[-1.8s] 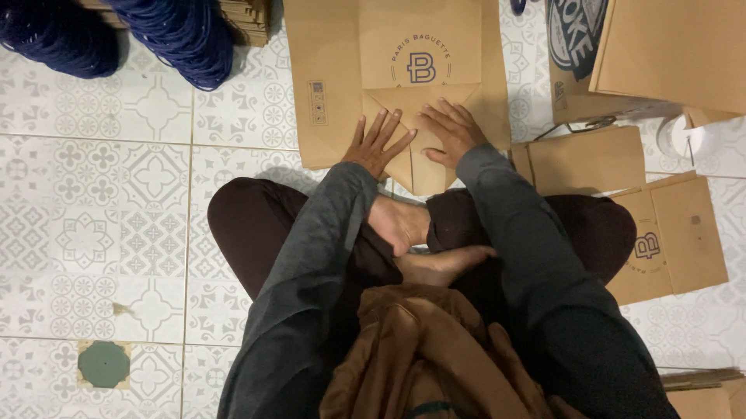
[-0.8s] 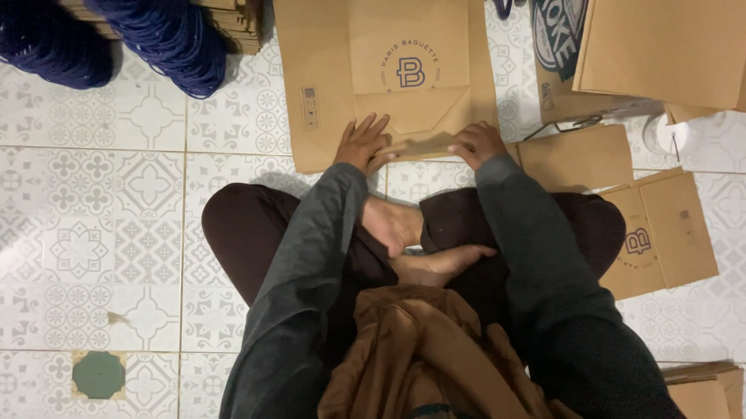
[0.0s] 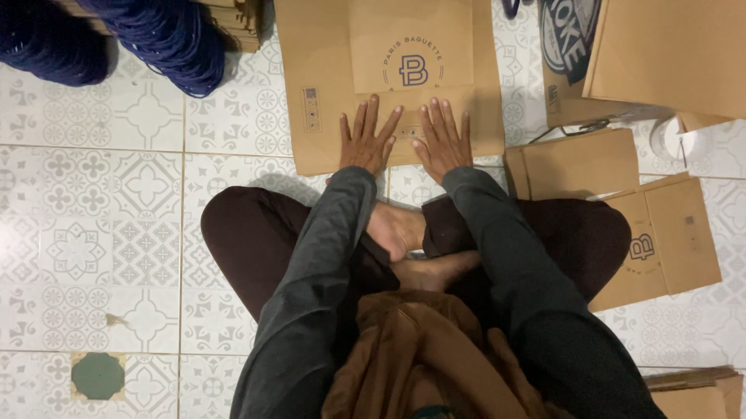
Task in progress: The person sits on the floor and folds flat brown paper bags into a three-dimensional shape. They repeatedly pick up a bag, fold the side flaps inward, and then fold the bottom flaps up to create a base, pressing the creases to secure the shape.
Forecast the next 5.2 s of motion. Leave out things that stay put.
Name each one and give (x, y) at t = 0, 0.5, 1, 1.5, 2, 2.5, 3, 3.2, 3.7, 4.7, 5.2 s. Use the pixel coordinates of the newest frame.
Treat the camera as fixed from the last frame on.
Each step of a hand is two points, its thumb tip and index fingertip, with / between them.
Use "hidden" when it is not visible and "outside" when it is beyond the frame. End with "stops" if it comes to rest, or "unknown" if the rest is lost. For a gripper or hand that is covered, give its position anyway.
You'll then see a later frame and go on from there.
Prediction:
brown paper bag with folded base: (414, 70) (414, 67) (415, 62) (410, 54) (413, 57) (409, 63) (414, 66) (408, 80) (483, 2) outside outside
left hand: (392, 136)/(399, 108) (395, 135)/(401, 109) (369, 174)/(365, 144) (393, 127)/(396, 102) (400, 134)/(400, 102) (413, 139)/(396, 107) (392, 135)/(380, 109) (389, 151)/(358, 121) (407, 108)/(384, 73) outside outside
right hand: (414, 140)/(422, 108) (400, 135)/(404, 105) (389, 138)/(405, 100) (381, 141)/(401, 99) (471, 133)/(475, 105) (436, 112)/(454, 80) (451, 128)/(476, 110) (444, 134)/(477, 110) (492, 106)/(552, 92) outside outside

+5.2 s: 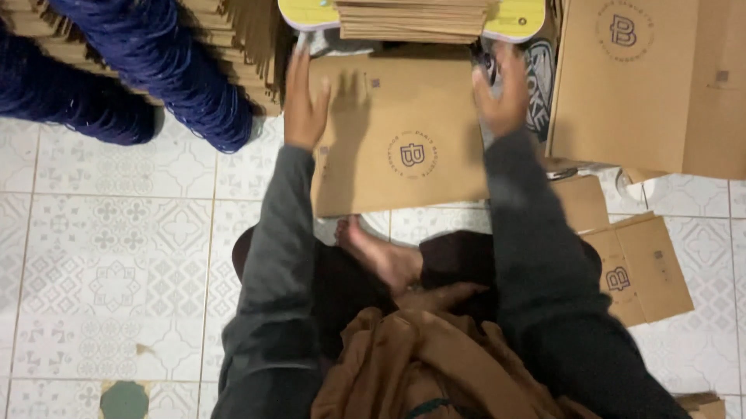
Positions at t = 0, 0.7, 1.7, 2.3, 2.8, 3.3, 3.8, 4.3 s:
left hand: (325, 82)/(304, 53) (332, 180)/(322, 179) (316, 162)/(296, 141) (322, 177)/(302, 162) (319, 181)/(302, 161) (305, 178)/(299, 162) (302, 161)/(294, 156) (298, 155)/(289, 156)
right hand: (481, 70)/(499, 45) (379, 206)/(378, 177) (478, 197)/(519, 188) (470, 166)/(495, 151) (473, 163)/(495, 148) (482, 144)/(497, 139) (504, 128)/(504, 124) (515, 121)/(516, 117)

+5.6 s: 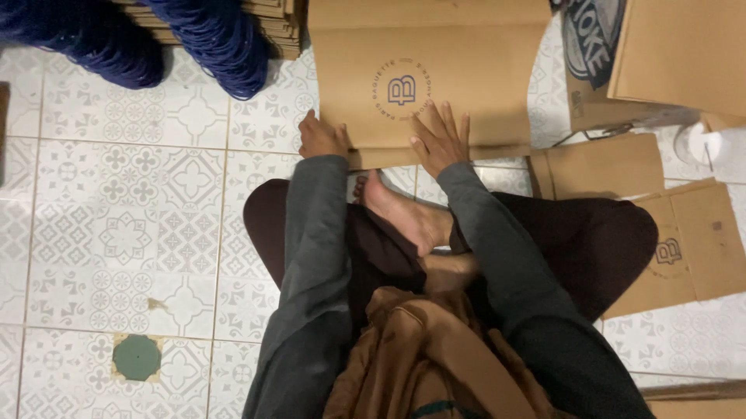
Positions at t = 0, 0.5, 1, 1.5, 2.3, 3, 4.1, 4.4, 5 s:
brown Paris Baguette paper bag: (425, 76) (428, 77) (428, 82) (428, 71) (428, 76) (431, 101) (432, 89) (431, 98) (425, 104)
left hand: (343, 126)/(319, 112) (393, 143)/(377, 112) (391, 144)/(375, 115) (359, 143)/(320, 123) (332, 139)/(320, 134) (423, 156)/(415, 127) (421, 168)/(413, 140) (415, 174)/(409, 151) (431, 167)/(420, 132)
right hand: (412, 137)/(412, 115) (415, 141)/(413, 117) (427, 144)/(430, 117) (527, 145)/(543, 113) (420, 154)/(416, 135) (444, 182)/(432, 170) (343, 35)/(355, 12) (335, 34)/(339, 8) (454, 30)/(453, 7)

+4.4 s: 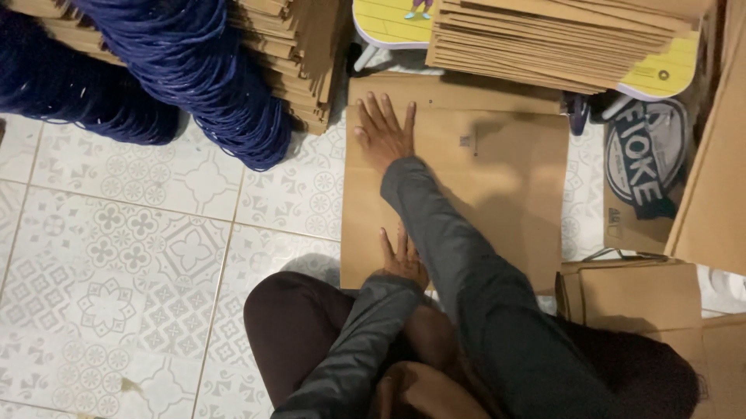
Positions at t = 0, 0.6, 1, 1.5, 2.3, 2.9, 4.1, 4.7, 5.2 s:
brown Paris Baguette paper bag: (455, 198) (447, 200) (461, 204) (553, 208) (490, 327) (469, 237) (487, 227) (484, 219) (477, 203)
left hand: (429, 268)/(425, 241) (447, 269)/(440, 232) (454, 264)/(449, 228) (426, 293)/(416, 249) (381, 380)/(426, 346) (405, 240)/(393, 229) (433, 243)/(421, 222) (424, 235)/(418, 214) (421, 216)/(428, 200)
right hand: (365, 124)/(372, 97) (485, 128)/(487, 105) (501, 125)/(501, 123) outside (576, 351)/(563, 332) (537, 260)/(561, 235) (431, 208)/(437, 176) (427, 166)/(428, 139) (433, 183)/(430, 156)

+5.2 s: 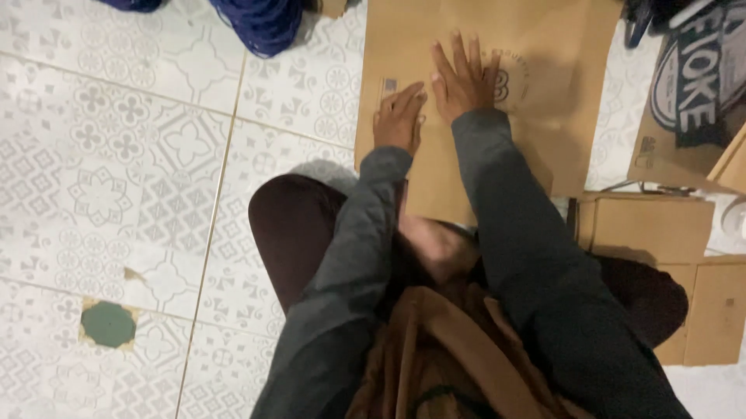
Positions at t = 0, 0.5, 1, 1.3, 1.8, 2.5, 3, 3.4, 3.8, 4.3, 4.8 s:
brown Paris Baguette paper bag: (480, 99) (495, 100) (495, 108) (490, 98) (483, 84) (489, 66) (491, 79) (541, 108) (689, 149) outside (662, 153)
left hand: (418, 112)/(427, 93) (421, 119)/(434, 98) (416, 124)/(433, 100) (456, 118)/(445, 87) (456, 108)/(448, 70) (460, 89)/(451, 52) (443, 132)/(435, 95) (348, 96)/(338, 62) (616, 180)/(628, 73) (699, 280)/outside (612, 291)/(591, 243)
right hand: (435, 72)/(436, 38) (438, 102)/(442, 66) (415, 176)/(424, 143) (427, 168)/(433, 164) (509, 51)/(527, 22) (467, 129)/(475, 88) (529, 181)/(495, 168) (574, 162)/(565, 121) (565, 360)/(693, 235) (637, 296)/outside (660, 224)/(690, 158)

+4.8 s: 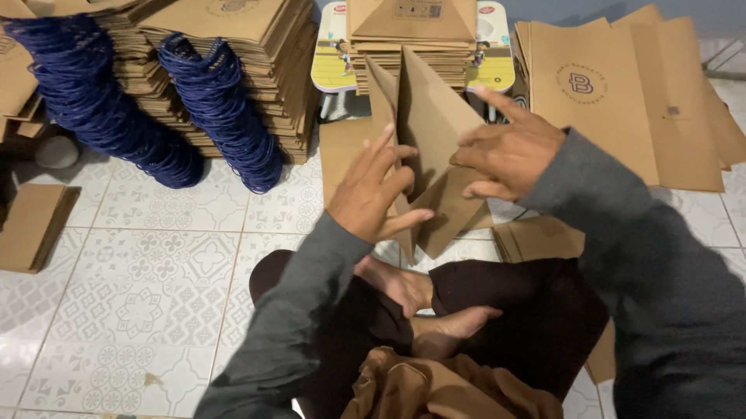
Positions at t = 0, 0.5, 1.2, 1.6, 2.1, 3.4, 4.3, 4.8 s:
brown Paris Baguette paper bag: (422, 151) (428, 146) (416, 139) (414, 138) (411, 137) (434, 144) (452, 190) (446, 177)
left hand: (434, 219)/(405, 193) (408, 189)/(383, 171) (396, 211)/(400, 183) (398, 195)/(397, 190) (404, 188)/(392, 188) (427, 203)/(428, 195) (404, 165)/(408, 162) (383, 140)/(385, 137)
right hand: (466, 193)/(456, 158) (476, 191)/(451, 184) (440, 207)/(421, 169) (442, 197)/(429, 185) (411, 194)/(414, 189) (447, 193)/(455, 187) (426, 145)/(421, 132) (438, 119)/(446, 119)

